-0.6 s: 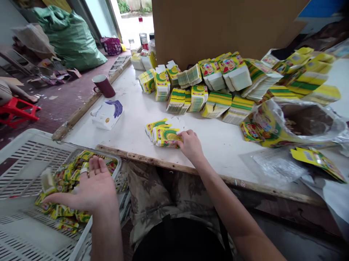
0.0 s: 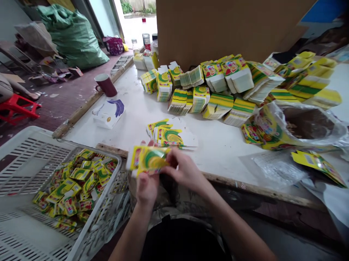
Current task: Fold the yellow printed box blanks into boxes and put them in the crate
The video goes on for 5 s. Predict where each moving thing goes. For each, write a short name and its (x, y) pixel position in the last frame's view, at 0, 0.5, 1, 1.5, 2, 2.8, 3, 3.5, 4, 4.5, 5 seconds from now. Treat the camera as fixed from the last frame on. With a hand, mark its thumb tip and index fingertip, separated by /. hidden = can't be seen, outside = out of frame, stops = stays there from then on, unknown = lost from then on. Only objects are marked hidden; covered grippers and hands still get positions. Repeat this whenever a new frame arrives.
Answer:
yellow printed box blank: (151, 159) (152, 161) (159, 161) (170, 165) (173, 168) (170, 164) (166, 161) (65, 189) hidden hidden hidden
yellow printed box blank: (172, 137) (172, 137) (172, 137) (172, 137) (172, 137) (172, 137) (172, 137) (170, 138) (173, 137) (146, 163) (157, 162)
left hand: (140, 173)/(146, 147) (149, 163)/(158, 151) (152, 163)/(153, 156) (179, 176)/(166, 155) (176, 177)/(171, 164) (171, 172)/(163, 157) (166, 171)/(155, 154) (103, 160)/(99, 161) (152, 160)/(146, 150) (130, 161)/(148, 154) (154, 160)/(153, 153)
right hand: (162, 167)/(170, 163) (160, 176)/(167, 164) (173, 163)/(178, 166) (177, 164)/(190, 136) (168, 174)/(164, 152) (177, 171)/(174, 167) (175, 166)/(173, 147) (176, 145)/(178, 141) (177, 146)/(182, 143) (155, 181)/(166, 173) (162, 178)/(166, 168)

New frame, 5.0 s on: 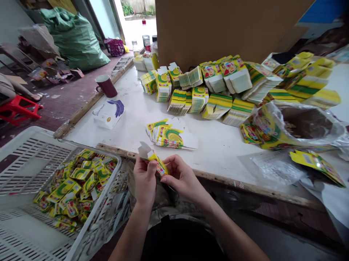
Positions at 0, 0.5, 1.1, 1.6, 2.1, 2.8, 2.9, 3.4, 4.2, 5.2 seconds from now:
yellow printed box blank: (155, 161) (166, 156) (176, 165) (166, 162) (165, 163) (77, 178) hidden hidden hidden hidden
yellow printed box blank: (172, 138) (172, 138) (172, 138) (172, 138) (172, 138) (172, 138) (172, 137) (145, 158) (144, 165) (175, 168)
left hand: (152, 159)/(152, 153) (171, 174)/(149, 142) (176, 177)/(171, 158) (166, 171)/(158, 156) (167, 172)/(157, 157) (82, 185)/(109, 157) (87, 176)/(113, 156) (134, 168)/(148, 150) unknown
right hand: (160, 176)/(164, 167) (180, 161)/(169, 160) (172, 164)/(162, 150) (174, 166)/(169, 144) (174, 167)/(167, 160) (175, 145)/(176, 139) (178, 142)/(180, 139) (159, 169)/(166, 166) (150, 183)/(157, 168) (169, 165)/(166, 148)

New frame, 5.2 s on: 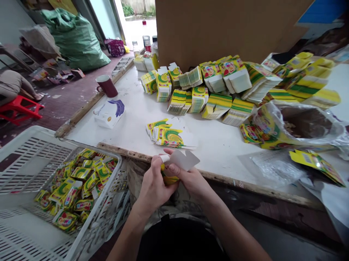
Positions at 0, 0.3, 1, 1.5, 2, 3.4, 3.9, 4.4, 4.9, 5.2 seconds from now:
yellow printed box blank: (174, 167) (166, 168) (166, 162) (66, 189) hidden hidden hidden hidden hidden hidden
yellow printed box blank: (171, 137) (171, 137) (171, 137) (170, 136) (158, 153) (176, 169) (168, 162) (164, 163) hidden hidden
yellow printed box blank: hidden hidden hidden hidden (170, 136) (170, 136) (170, 136) (170, 136) (170, 137) (152, 156)
left hand: (175, 177)/(166, 159) (171, 175)/(161, 155) (167, 173)/(158, 155) (102, 163)/(122, 153) (150, 159)/(151, 150) (175, 180)/(167, 158) (166, 172)/(158, 154) (166, 172)/(156, 156) (122, 160)/(130, 151) (145, 166)/(149, 150)
right hand: (169, 164)/(166, 147) (169, 171)/(163, 151) (169, 171)/(168, 151) (179, 146)/(181, 142) (171, 161)/(173, 158) (170, 167)/(165, 152) (175, 164)/(166, 149) (169, 169)/(167, 153) (179, 144)/(180, 142) (165, 166)/(172, 160)

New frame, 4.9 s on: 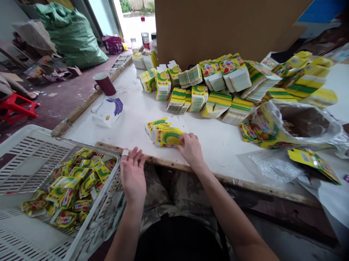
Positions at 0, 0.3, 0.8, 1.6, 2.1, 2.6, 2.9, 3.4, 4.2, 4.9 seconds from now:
yellow printed box blank: (170, 136) (152, 157) (153, 163) (169, 164) (169, 170) (165, 166) (164, 164) hidden hidden hidden
yellow printed box blank: hidden (170, 136) (170, 136) (170, 136) (170, 136) (170, 136) (170, 136) (168, 137) (145, 162) (156, 159)
left hand: (122, 160)/(129, 151) (145, 166)/(148, 150) (148, 167)/(151, 152) (174, 176)/(163, 155) (173, 180)/(166, 159) (168, 176)/(160, 157) (169, 172)/(158, 155) (109, 161)/(126, 152) (133, 169)/(151, 157) (151, 157)/(151, 155)
right hand: (178, 144)/(180, 142) (165, 166)/(172, 160) (162, 176)/(162, 164) (175, 163)/(183, 139) (169, 175)/(162, 153) (176, 170)/(166, 167) (171, 167)/(168, 149) (178, 147)/(179, 143) (156, 180)/(164, 168) (169, 161)/(169, 164)

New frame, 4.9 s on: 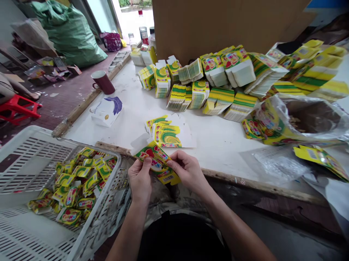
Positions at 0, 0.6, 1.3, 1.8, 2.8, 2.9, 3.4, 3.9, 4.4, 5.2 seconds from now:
yellow printed box blank: (155, 158) (163, 174) (175, 165) (170, 165) (23, 188) (44, 197) hidden hidden hidden hidden
yellow printed box blank: (168, 137) (168, 137) (168, 137) (168, 137) (168, 138) (168, 137) (138, 163) (161, 154) (173, 162) (170, 168)
left hand: (150, 156)/(151, 154) (132, 222)/(150, 156) (171, 180)/(169, 160) (169, 175)/(163, 157) (95, 162)/(114, 152) (118, 157)/(129, 151) (125, 160)/(144, 155) (145, 159)/(142, 148) (178, 175)/(161, 152) (173, 175)/(166, 154)
right hand: (169, 159)/(169, 163) (184, 167)/(172, 170) (173, 163)/(167, 147) (179, 167)/(169, 159) (177, 146)/(179, 142) (178, 145)/(180, 143) (152, 187)/(162, 172) (178, 157)/(177, 160) (179, 165)/(178, 145) (177, 170)/(166, 156)

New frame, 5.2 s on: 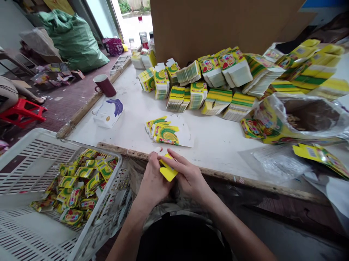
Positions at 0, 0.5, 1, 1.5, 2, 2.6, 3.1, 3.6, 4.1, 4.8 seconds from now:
yellow printed box blank: (167, 167) (166, 165) (128, 151) hidden hidden hidden hidden hidden hidden hidden
yellow printed box blank: (167, 134) (167, 134) (167, 134) (165, 136) (142, 161) (160, 160) (174, 160) (167, 168) (166, 163) (66, 194)
left hand: (171, 174)/(164, 153) (168, 174)/(159, 157) (132, 166)/(122, 151) (122, 158)/(132, 150) (125, 160)/(145, 153) (146, 176)/(132, 142) (176, 173)/(166, 154) (171, 174)/(163, 154) (169, 172)/(160, 155) (106, 159)/(121, 152)
right hand: (175, 169)/(163, 155) (174, 174)/(167, 164) (169, 153)/(172, 139) (174, 147)/(178, 143) (151, 182)/(162, 169) (175, 161)/(170, 164) (172, 160)/(166, 151) (175, 170)/(162, 159) (173, 171)/(165, 160) (172, 144)/(174, 140)

